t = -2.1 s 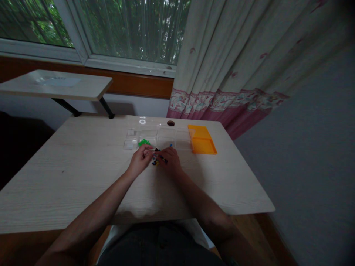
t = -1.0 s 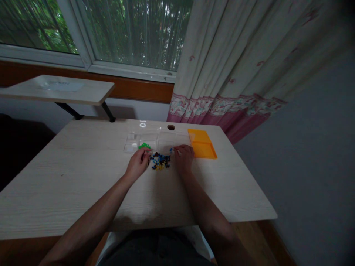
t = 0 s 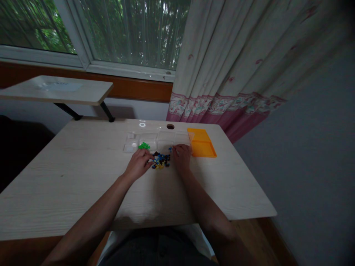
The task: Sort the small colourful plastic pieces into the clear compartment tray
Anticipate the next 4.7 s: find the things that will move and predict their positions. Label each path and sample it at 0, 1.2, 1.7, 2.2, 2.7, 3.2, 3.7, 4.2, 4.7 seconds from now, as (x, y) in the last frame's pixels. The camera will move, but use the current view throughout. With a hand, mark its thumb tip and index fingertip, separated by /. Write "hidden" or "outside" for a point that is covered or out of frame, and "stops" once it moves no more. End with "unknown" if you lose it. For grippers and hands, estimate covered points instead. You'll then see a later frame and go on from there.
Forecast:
small light blue plastic piece: hidden hidden (155, 158) (173, 148) hidden hidden hidden hidden hidden
left hand: (153, 162)/(154, 159) (152, 156)/(152, 158) (151, 155)/(151, 158) (151, 160)/(151, 156) (152, 160)/(152, 159) (153, 161)/(151, 158) (152, 159)/(151, 159) (152, 155)/(152, 158) (152, 155)/(151, 152)
right hand: (173, 148)/(172, 148) (157, 159)/(155, 156) (157, 158)/(156, 158) (174, 147)/(173, 147) (174, 147)/(173, 146) (175, 147)/(173, 146) (173, 148)/(171, 147) (156, 160)/(154, 157) (156, 160)/(153, 156)

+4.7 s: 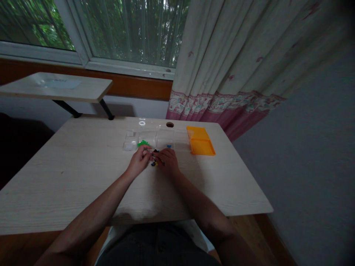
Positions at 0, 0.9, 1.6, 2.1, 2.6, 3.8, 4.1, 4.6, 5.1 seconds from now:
small light blue plastic piece: hidden (154, 157) (170, 145) hidden hidden hidden hidden hidden hidden
small light blue plastic piece: hidden hidden hidden hidden hidden (153, 155) (163, 148) (171, 145) hidden
left hand: (152, 152)/(150, 149) (152, 153)/(154, 151) (148, 151)/(150, 148) (153, 158)/(155, 155) (153, 157)/(153, 157) (152, 152)/(150, 158) (149, 150)/(148, 156) (149, 151)/(148, 156) (153, 156)/(154, 155)
right hand: (155, 157)/(152, 154) (155, 157)/(153, 157) (171, 145)/(170, 145) (172, 145)/(171, 145) (173, 144)/(172, 145) (155, 157)/(153, 156) (165, 149)/(164, 149) (173, 146)/(172, 145) (173, 146)/(172, 145)

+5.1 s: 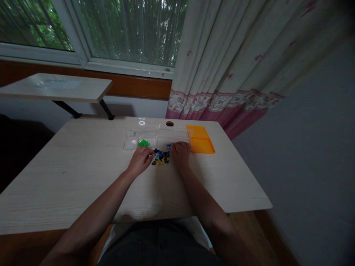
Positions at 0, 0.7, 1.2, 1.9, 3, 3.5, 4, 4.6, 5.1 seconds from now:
small light blue plastic piece: hidden hidden hidden hidden (154, 157) (158, 153) (174, 146) hidden hidden
left hand: (154, 155)/(154, 154) (154, 157)/(155, 155) (154, 158)/(152, 154) (154, 158)/(150, 157) (153, 151)/(152, 149) (152, 151)/(153, 151) (151, 151)/(152, 150) (156, 163)/(156, 157) (156, 162)/(154, 155)
right hand: (174, 145)/(172, 144) (173, 145)/(172, 145) (173, 146)/(171, 145) (169, 148)/(167, 147) (154, 159)/(153, 157) (160, 154)/(159, 153) (175, 144)/(175, 145) (176, 143)/(175, 144) (167, 150)/(164, 149)

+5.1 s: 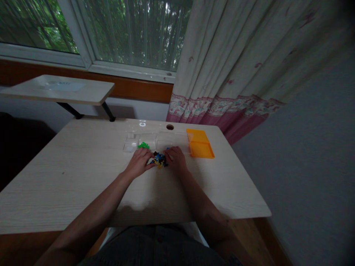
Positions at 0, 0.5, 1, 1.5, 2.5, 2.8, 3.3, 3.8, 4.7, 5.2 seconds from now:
small light blue plastic piece: hidden hidden hidden hidden hidden hidden hidden (154, 159) (173, 149) hidden
left hand: (156, 165)/(154, 158) (154, 165)/(151, 161) (153, 163)/(152, 160) (149, 161)/(152, 161) (152, 162)/(151, 162) (151, 160)/(151, 161) (151, 156)/(151, 158) (152, 157)/(152, 159) (148, 153)/(149, 156) (148, 153)/(148, 156)
right hand: (166, 153)/(163, 152) (164, 154)/(161, 153) (167, 153)/(163, 152) (167, 153)/(164, 151) (167, 153)/(163, 152) (166, 153)/(163, 152) (156, 160)/(154, 157) (155, 160)/(153, 159) (174, 148)/(173, 149) (175, 148)/(174, 148)

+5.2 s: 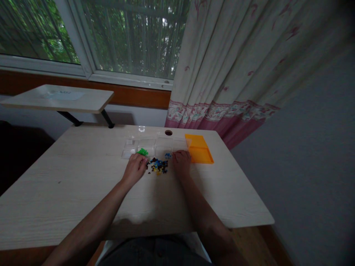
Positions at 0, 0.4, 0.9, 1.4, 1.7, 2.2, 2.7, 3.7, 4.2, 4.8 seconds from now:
small light blue plastic piece: hidden hidden hidden hidden hidden hidden hidden hidden (154, 165) (173, 155)
right hand: (174, 154)/(172, 154) (173, 154)/(171, 154) (172, 154)/(171, 154) (172, 154)/(171, 154) (172, 154)/(171, 154) (173, 154)/(171, 154) (172, 154)/(171, 154) (154, 166)/(151, 161) (153, 166)/(152, 166) (173, 154)/(172, 155)

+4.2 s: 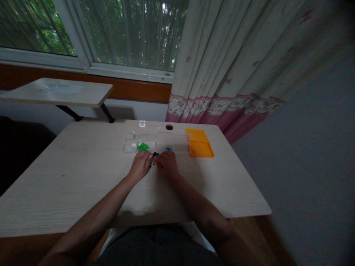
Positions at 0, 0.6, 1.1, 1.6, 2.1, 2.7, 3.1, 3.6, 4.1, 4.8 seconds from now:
small light blue plastic piece: (155, 159) (174, 149) hidden hidden hidden hidden hidden hidden hidden hidden
left hand: (152, 156)/(152, 160) (148, 154)/(150, 158) (148, 154)/(149, 158) (150, 158)/(152, 156) (149, 158)/(151, 157) (151, 158)/(151, 157) (152, 160)/(152, 158) (152, 160)/(151, 159) (153, 156)/(152, 157) (152, 154)/(150, 152)
right hand: (154, 160)/(154, 160) (174, 148)/(173, 149) (176, 147)/(174, 148) (174, 148)/(172, 148) (173, 149)/(172, 149) (173, 149)/(172, 148) (173, 149)/(172, 149) (173, 148)/(171, 149) (162, 154)/(161, 154) (155, 160)/(153, 157)

